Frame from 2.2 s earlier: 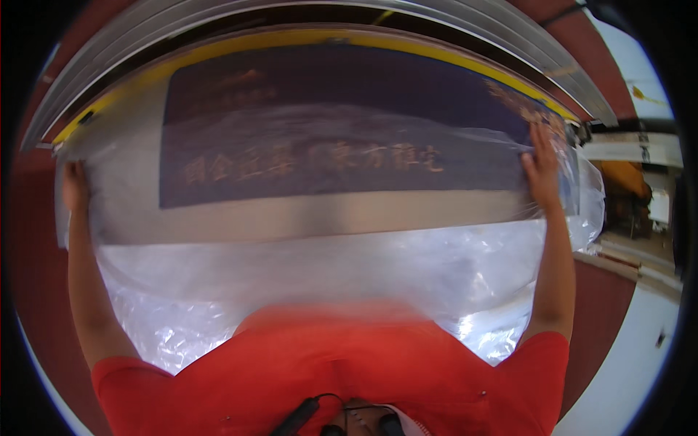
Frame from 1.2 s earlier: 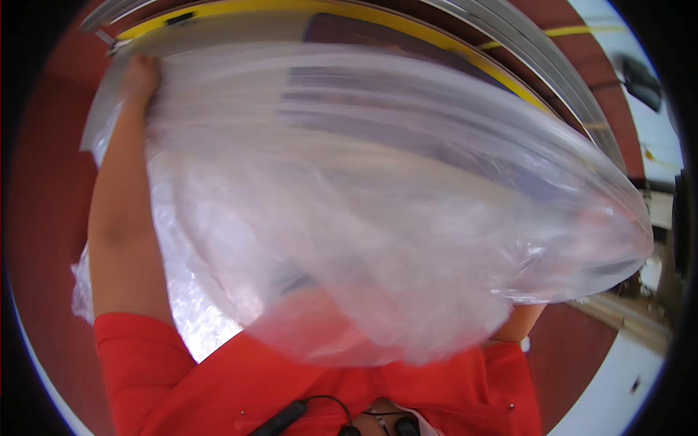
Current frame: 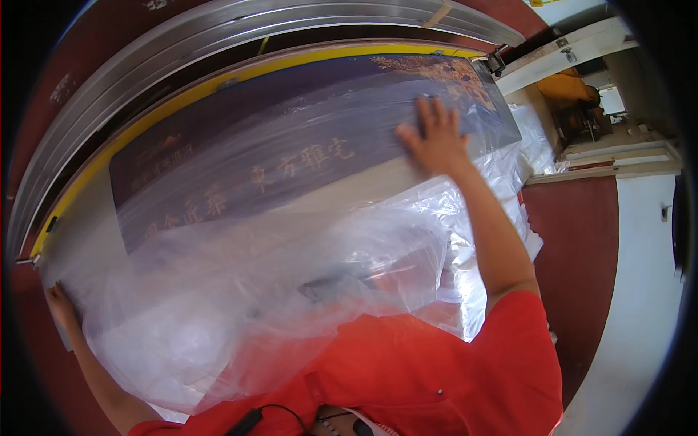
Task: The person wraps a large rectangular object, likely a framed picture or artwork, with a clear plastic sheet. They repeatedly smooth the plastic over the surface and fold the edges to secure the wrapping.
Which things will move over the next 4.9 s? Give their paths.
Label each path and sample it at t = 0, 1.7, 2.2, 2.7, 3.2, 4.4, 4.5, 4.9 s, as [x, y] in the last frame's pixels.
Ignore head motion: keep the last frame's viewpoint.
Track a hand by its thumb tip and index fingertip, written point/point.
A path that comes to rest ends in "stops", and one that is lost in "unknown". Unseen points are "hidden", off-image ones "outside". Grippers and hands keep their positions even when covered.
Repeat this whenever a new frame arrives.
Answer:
large clear plastic sheet: [289, 245] [268, 183] [261, 184] [256, 194] [264, 294] [291, 242] [284, 248] [346, 204]
left hand: [54, 282]/[55, 288] [36, 249]/[34, 257] [35, 253]/[39, 250] [25, 250]/[32, 246] [56, 256]/[53, 251] [74, 281]/[71, 267] [61, 343]/[56, 337] [51, 261]/[52, 268]
right hand: [405, 126]/[430, 100] [444, 44]/[451, 54] [462, 51]/[459, 57] [434, 39]/[433, 41] [317, 239]/[301, 182] [294, 176]/[300, 150] [296, 191]/[296, 167] [583, 106]/[581, 97]

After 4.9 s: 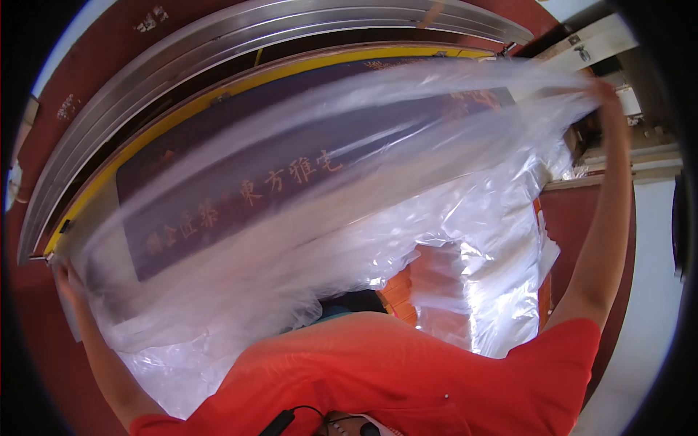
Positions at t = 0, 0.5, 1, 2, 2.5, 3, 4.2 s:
large clear plastic sheet: [316, 213] [308, 244] [194, 281] [217, 310] [276, 264] [272, 250] [256, 241]
left hand: [63, 265]/[64, 271] [70, 292]/[63, 290] [71, 279]/[64, 277] [67, 276]/[67, 278] [65, 271]/[63, 273] [68, 277]/[69, 283] [55, 291]/[56, 288]
right hand: [582, 92]/[580, 83] [486, 127]/[489, 108] [413, 85]/[411, 61] [546, 145]/[533, 130] [560, 157]/[552, 149] [475, 143]/[489, 122] [396, 77]/[400, 85]

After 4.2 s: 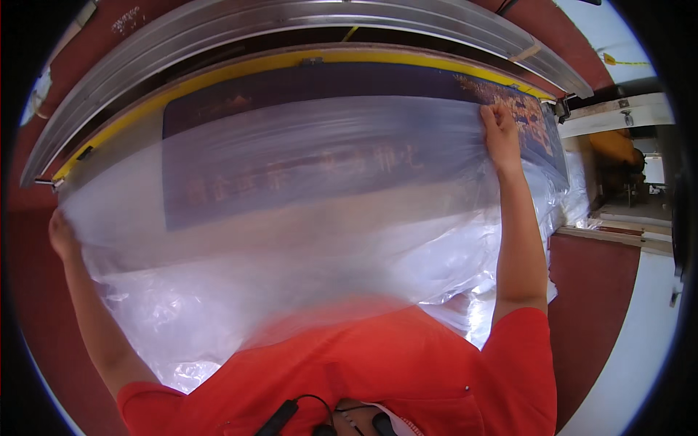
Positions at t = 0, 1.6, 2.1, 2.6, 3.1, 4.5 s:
large clear plastic sheet: [305, 218] [322, 210] [313, 223] [295, 229] [320, 236] [309, 241]
left hand: [54, 219]/[56, 215] [229, 82]/[227, 74] [113, 185]/[111, 193] [89, 174]/[84, 177] [94, 163]/[90, 162] [91, 230]/[91, 235]
right hand: [484, 101]/[483, 108] [409, 89]/[408, 93] [410, 177]/[424, 133] [470, 265]/[465, 260] [536, 252]/[514, 235] [444, 170]/[455, 137]

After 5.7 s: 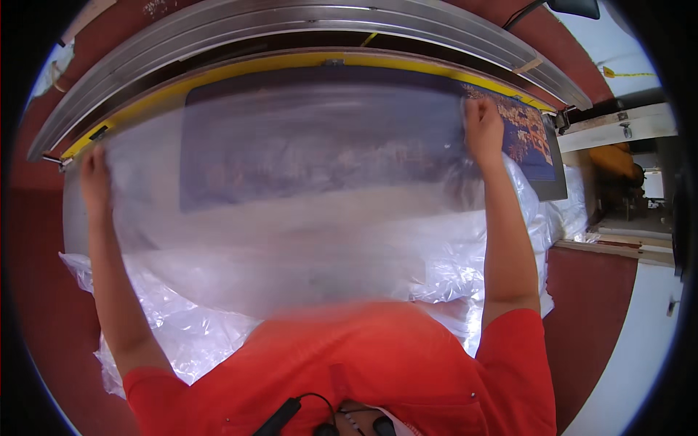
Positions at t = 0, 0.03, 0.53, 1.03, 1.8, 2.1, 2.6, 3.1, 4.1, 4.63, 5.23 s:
large clear plastic sheet: [305, 202] [305, 196] [305, 179] [317, 181] [336, 280] [346, 301] [243, 292] [408, 220] [229, 256] [255, 253] [305, 255]
left hand: [95, 149]/[100, 151] [104, 134]/[108, 138] [115, 106]/[120, 115] [119, 101]/[128, 101] [326, 192]/[322, 175] [365, 204]/[365, 198] unknown
right hand: [469, 98]/[473, 104] [472, 92]/[476, 98] [477, 68]/[477, 79] [469, 69]/[468, 80] [360, 192]/[374, 180] [394, 239]/[382, 209] [401, 265]/[408, 266] [600, 223]/[614, 207] [469, 133]/[472, 100] [163, 291]/[180, 285] [566, 236]/[571, 229]

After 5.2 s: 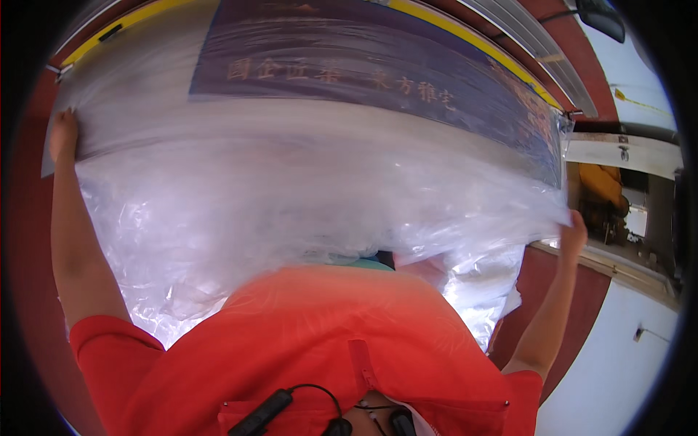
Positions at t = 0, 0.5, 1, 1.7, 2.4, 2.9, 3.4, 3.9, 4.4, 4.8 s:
large clear plastic sheet: [316, 163] [373, 138] [336, 148] [317, 156] [313, 117] [314, 120] [300, 143] [357, 144] [292, 140] [287, 153]
left hand: [69, 109]/[64, 114] [62, 122]/[57, 130] [66, 120]/[61, 131] unknown
right hand: [558, 216]/[564, 212] [553, 153]/[574, 127] [530, 136]/[542, 136] [457, 62]/[464, 61] [505, 56]/[504, 68] [506, 53]/[499, 62] [437, 36]/[433, 42] [477, 75]/[489, 75] [433, 76]/[458, 56] [465, 48]/[478, 50]

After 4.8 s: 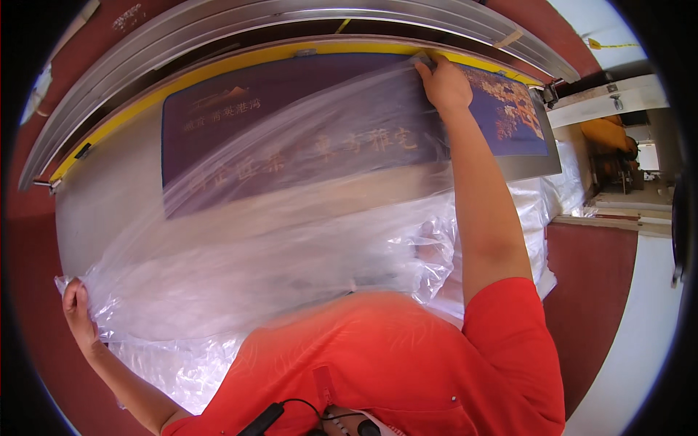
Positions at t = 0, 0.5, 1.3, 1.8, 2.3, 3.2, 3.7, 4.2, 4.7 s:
large clear plastic sheet: [278, 229] [278, 179] [281, 180] [282, 185] [236, 205] [295, 238] [254, 276] stops
folded clear plastic sheet: hidden hidden hidden hidden hidden [488, 256] [468, 247] [468, 250] [488, 280]
left hand: [78, 285]/[80, 284] [93, 121]/[97, 128] [104, 117]/[104, 135] [92, 127]/[104, 132] [97, 351]/[100, 355] [175, 307]/[171, 301] [110, 380]/[106, 377] [279, 322]/[291, 295] [459, 271]/[475, 234]
right hand: [421, 64]/[436, 59] [466, 43]/[465, 53] [458, 45]/[460, 58] [471, 55]/[458, 59] [440, 42]/[436, 50] [464, 263]/[461, 266] [474, 233]/[477, 222] [477, 219]/[476, 217] [453, 248]/[454, 244]

